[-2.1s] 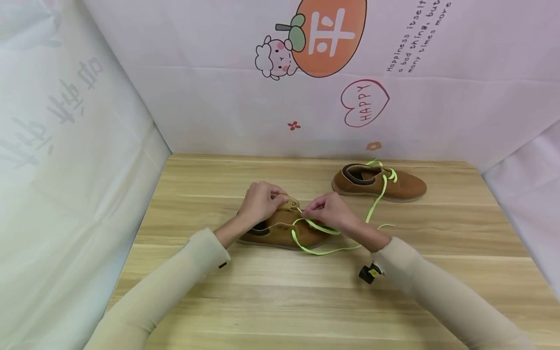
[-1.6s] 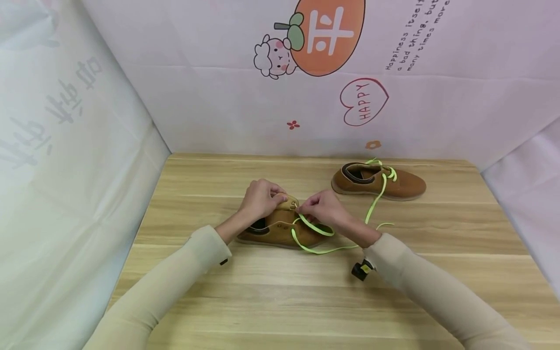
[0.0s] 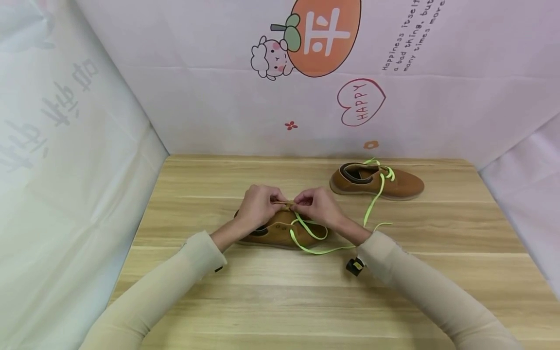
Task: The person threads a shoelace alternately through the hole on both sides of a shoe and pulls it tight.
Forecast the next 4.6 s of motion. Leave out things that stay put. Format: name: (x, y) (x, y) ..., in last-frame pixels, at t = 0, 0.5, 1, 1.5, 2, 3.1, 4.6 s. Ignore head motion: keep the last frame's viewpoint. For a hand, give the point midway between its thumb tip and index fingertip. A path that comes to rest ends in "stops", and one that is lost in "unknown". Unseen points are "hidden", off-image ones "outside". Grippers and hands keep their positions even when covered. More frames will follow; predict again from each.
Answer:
right hand: (298, 207) (297, 210) (296, 209) (305, 189) (335, 165) (380, 127) (376, 148)

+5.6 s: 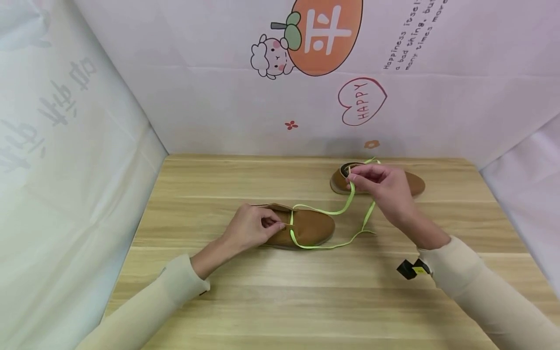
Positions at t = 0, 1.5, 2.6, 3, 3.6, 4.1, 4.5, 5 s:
right hand: (354, 177) (302, 235) (293, 234) (293, 234) (293, 232) (293, 228) (290, 230) (290, 232)

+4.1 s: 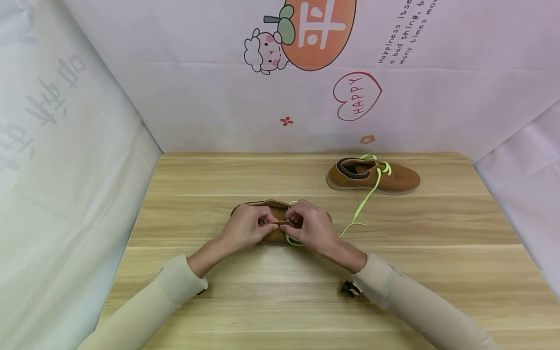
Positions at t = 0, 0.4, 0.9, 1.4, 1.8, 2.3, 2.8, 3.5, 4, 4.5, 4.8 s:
right hand: (290, 224) (287, 226) (287, 229) (284, 225) (287, 220) (294, 199) (305, 170) (305, 148) (314, 142) (317, 152) (319, 152)

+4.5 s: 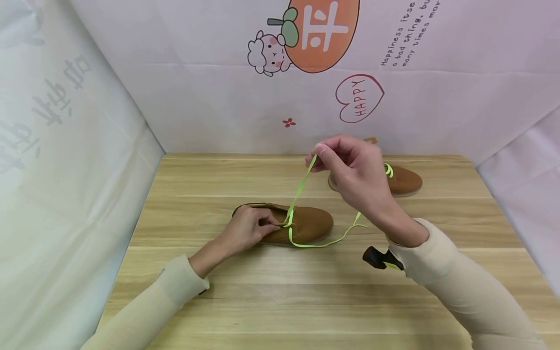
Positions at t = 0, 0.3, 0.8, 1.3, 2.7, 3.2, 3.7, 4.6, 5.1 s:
neon green shoelace: (291, 217) (290, 216) (290, 221) (289, 228) stops
left hand: (284, 228) (284, 229) (284, 228) (283, 228) (283, 229) (283, 229) (283, 229) (283, 218) (283, 204)
right hand: (319, 153) (321, 153) (303, 222) (283, 304) (309, 271) (349, 240) (370, 234) (369, 233) (370, 227)

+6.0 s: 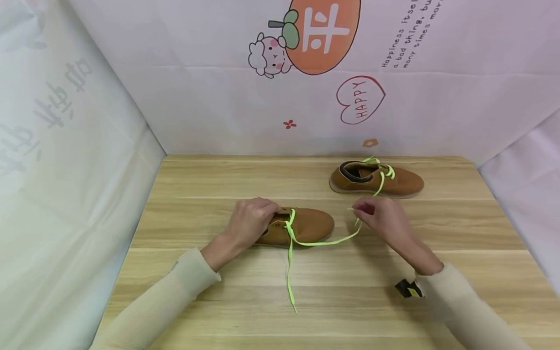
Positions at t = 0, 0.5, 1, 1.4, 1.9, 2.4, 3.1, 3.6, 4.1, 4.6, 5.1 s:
right hand: (359, 211) (339, 204) (314, 201) (303, 203) (295, 208) (291, 208) (291, 204) (290, 207) (287, 210) (286, 207) (290, 196)

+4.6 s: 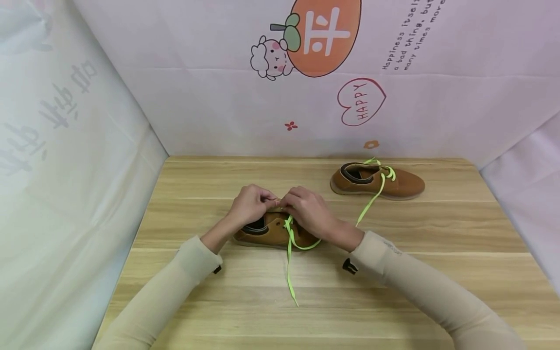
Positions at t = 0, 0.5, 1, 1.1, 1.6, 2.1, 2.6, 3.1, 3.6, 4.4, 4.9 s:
left hand: (285, 203) (286, 205) (286, 207) (286, 208) (286, 208) (286, 208) (286, 208) (286, 207) (286, 207) (280, 223) (279, 231)
right hand: (287, 208) (291, 197) (290, 181) (290, 178) (284, 169) (286, 167) (286, 174) (285, 179) (291, 180) (305, 182) (307, 188)

